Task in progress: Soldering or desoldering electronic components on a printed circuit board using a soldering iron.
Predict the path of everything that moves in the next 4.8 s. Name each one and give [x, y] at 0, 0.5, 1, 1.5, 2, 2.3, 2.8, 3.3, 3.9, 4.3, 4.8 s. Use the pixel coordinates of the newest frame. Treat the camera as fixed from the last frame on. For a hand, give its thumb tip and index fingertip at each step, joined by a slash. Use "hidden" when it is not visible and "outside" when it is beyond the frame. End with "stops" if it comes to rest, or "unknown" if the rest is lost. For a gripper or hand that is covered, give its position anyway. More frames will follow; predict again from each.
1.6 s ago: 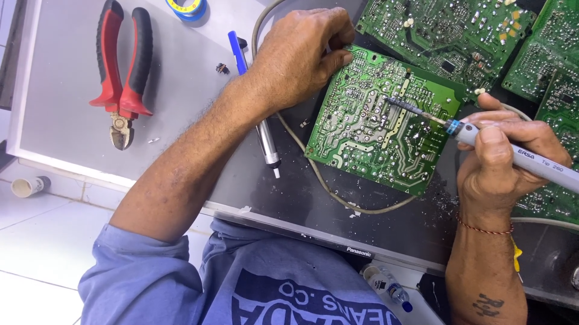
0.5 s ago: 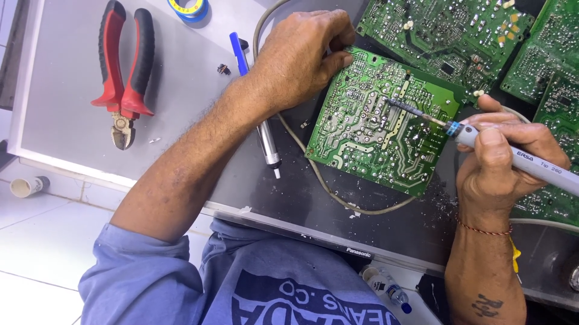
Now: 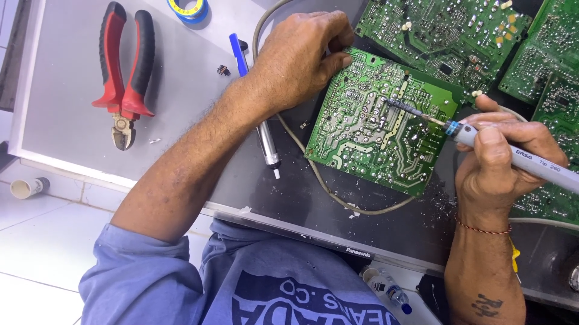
right hand: [487, 129]/[489, 138] [488, 125]/[486, 133] [486, 123]/[485, 131] [487, 123]/[486, 133] [488, 124]/[486, 134] [489, 124]/[486, 133] [489, 123]/[486, 133] [488, 124]/[486, 134] [487, 124]/[484, 132] [485, 125]/[482, 131] [484, 124]/[481, 127]

